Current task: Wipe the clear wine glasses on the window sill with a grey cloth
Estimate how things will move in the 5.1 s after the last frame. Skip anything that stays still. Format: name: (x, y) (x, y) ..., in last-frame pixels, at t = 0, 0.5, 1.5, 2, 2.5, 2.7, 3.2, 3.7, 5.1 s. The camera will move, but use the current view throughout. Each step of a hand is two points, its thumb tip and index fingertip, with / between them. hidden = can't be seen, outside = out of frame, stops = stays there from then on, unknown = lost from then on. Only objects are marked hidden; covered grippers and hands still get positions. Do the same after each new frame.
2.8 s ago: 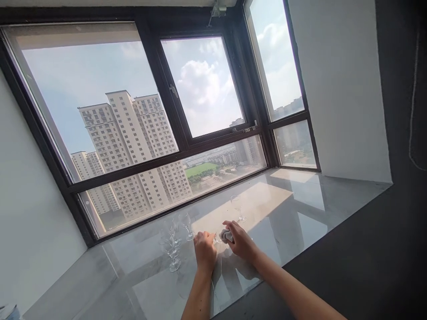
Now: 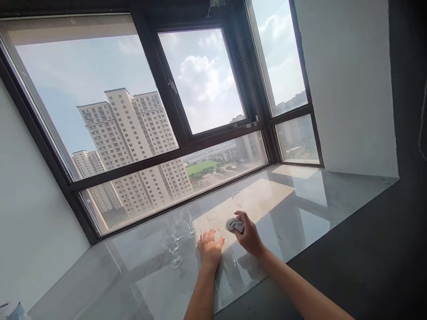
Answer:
grey cloth: (235, 226) (222, 251) (232, 236) (239, 229) (237, 224) (236, 224) (236, 229) (227, 240) (241, 224)
clear wine glass: (214, 223) (214, 226) (235, 211) (239, 203) (237, 200) (236, 198) stops
clear wine glass: (174, 252) (174, 252) (181, 240) (184, 234) (188, 230) (195, 228) (207, 227) (223, 241) (227, 226)
left hand: (220, 239)/(216, 234) (186, 235)/(175, 234) unknown
right hand: (238, 230)/(235, 216) (231, 256)/(213, 234) (239, 237)/(233, 220) (245, 229)/(242, 214) (242, 227)/(240, 211) (240, 225)/(238, 210) (241, 230)/(239, 212) (239, 247)/(223, 228) (244, 230)/(243, 216)

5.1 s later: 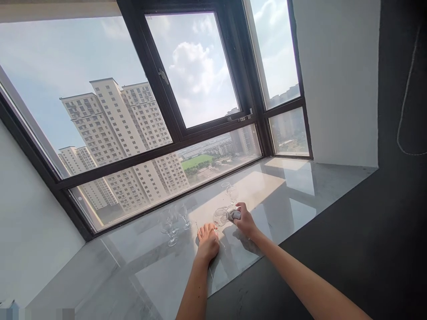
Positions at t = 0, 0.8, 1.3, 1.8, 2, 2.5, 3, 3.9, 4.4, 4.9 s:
grey cloth: (234, 215) (234, 214) (226, 229) (222, 235) (223, 234) (232, 225) (233, 223) (232, 225) (223, 227) (220, 221)
clear wine glass: (221, 218) (210, 217) (219, 228) (219, 212) (221, 208) (237, 202) stops
clear wine glass: (169, 232) (169, 232) (169, 232) (169, 232) (171, 226) (178, 224) (182, 224) stops
left hand: (214, 234)/(217, 231) (210, 236)/(219, 234) (207, 232)/(215, 226) (173, 236)/(160, 233) (175, 234)/(172, 230) (183, 233)/(182, 229) (187, 232)/(187, 229) stops
right hand: (237, 220)/(236, 207) (237, 219)/(236, 207) (233, 233)/(223, 218) (229, 238)/(218, 221) (229, 236)/(221, 222) (234, 226)/(234, 215) (235, 225)/(234, 214) (236, 225)/(234, 217) (227, 228)/(224, 215) (224, 222)/(225, 214)

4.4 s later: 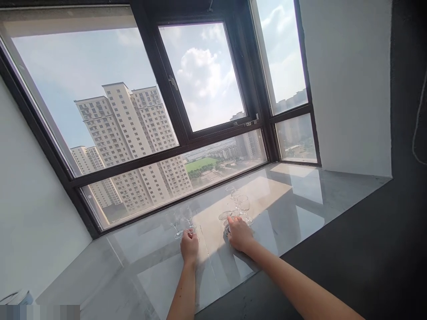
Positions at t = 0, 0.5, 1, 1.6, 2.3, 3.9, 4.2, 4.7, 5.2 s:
grey cloth: (228, 231) (225, 225) (224, 226) (224, 226) (234, 232) (215, 230) (210, 220) (212, 227) (203, 225)
clear wine glass: (189, 225) (189, 224) (189, 224) (189, 224) (189, 224) (203, 222) (206, 222) (204, 221) hidden
left hand: (193, 234)/(193, 231) (193, 234)/(193, 231) (193, 235)/(193, 231) (194, 234)/(193, 231) (194, 234)/(193, 231) (200, 232)/(205, 229) (205, 234)/(211, 235) (204, 229)/(205, 224) unknown
right hand: (231, 232)/(228, 219) (228, 226)/(230, 218) (227, 224)/(230, 217) (228, 224)/(230, 216) (237, 234)/(238, 221) (222, 240)/(219, 211) (217, 225)/(211, 207) (213, 230)/(217, 215) (205, 232)/(206, 216)

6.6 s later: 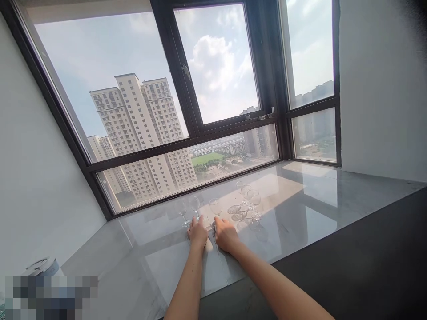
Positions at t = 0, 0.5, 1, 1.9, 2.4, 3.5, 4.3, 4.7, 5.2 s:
grey cloth: (216, 229) (224, 213) (226, 213) (221, 222) (229, 218) (288, 207) (282, 204) (282, 205) (281, 207)
clear wine glass: (216, 212) (229, 199) (236, 198) stops
clear wine glass: (197, 209) (197, 208) (203, 210) (216, 223) (221, 221) (208, 215) (235, 206) stops
left hand: (203, 230)/(203, 218) (203, 221)/(203, 217) (208, 221)/(210, 227) (210, 226)/(213, 228) (208, 227)/(213, 227) (207, 229)/(210, 227) (240, 214)/(234, 213) (235, 211)/(229, 209) (176, 219)/(168, 217)
right hand: (219, 232)/(214, 223) (228, 216)/(225, 210) (229, 219)/(226, 209) (231, 230)/(221, 218) (235, 227)/(232, 211) (295, 211)/(292, 203) (287, 210)/(282, 200) (286, 210)/(282, 200) (289, 208)/(283, 203)

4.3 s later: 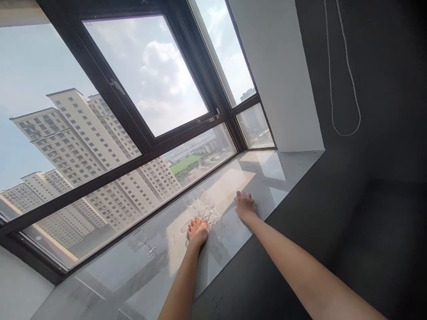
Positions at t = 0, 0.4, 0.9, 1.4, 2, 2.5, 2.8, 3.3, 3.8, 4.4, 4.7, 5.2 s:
grey cloth: (237, 200) (238, 201) (237, 203) (236, 203) (236, 204) (236, 206) (207, 232) (190, 224) (203, 221) (234, 212) stops
clear wine glass: (147, 244) (147, 244) (147, 244) (163, 241) (186, 237) (174, 233) (184, 234) (184, 236) (187, 235) (187, 234) (204, 220) (203, 220)
left hand: (205, 222)/(201, 222) (199, 222)/(194, 221) (139, 254)/(129, 255) unknown
right hand: (241, 205)/(236, 196) (241, 205)/(237, 196) (242, 203)/(238, 199) (238, 205)/(238, 201) (239, 203)/(239, 199) (241, 207)/(238, 199) (220, 236)/(206, 226) (202, 232)/(191, 214) (208, 227)/(207, 210) (239, 215)/(234, 202) stops

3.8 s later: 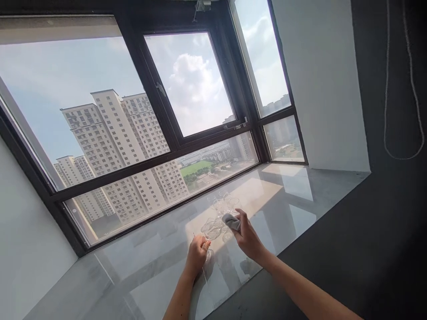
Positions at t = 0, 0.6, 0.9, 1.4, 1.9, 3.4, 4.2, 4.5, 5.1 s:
grey cloth: (231, 221) (260, 219) stops
clear wine glass: (211, 233) (211, 232) (228, 222) (226, 221) (224, 222) (230, 223) (180, 228) (166, 235) (167, 239)
left hand: (208, 240)/(206, 248) (214, 244)/(214, 248) (230, 234)/(231, 237) (227, 231)/(227, 228) (227, 234)/(224, 225) (233, 237)/(235, 235) (186, 234)/(186, 235) (172, 244)/(172, 246) (190, 241)/(193, 248)
right hand: (236, 228)/(235, 211) (266, 223)/(260, 209) stops

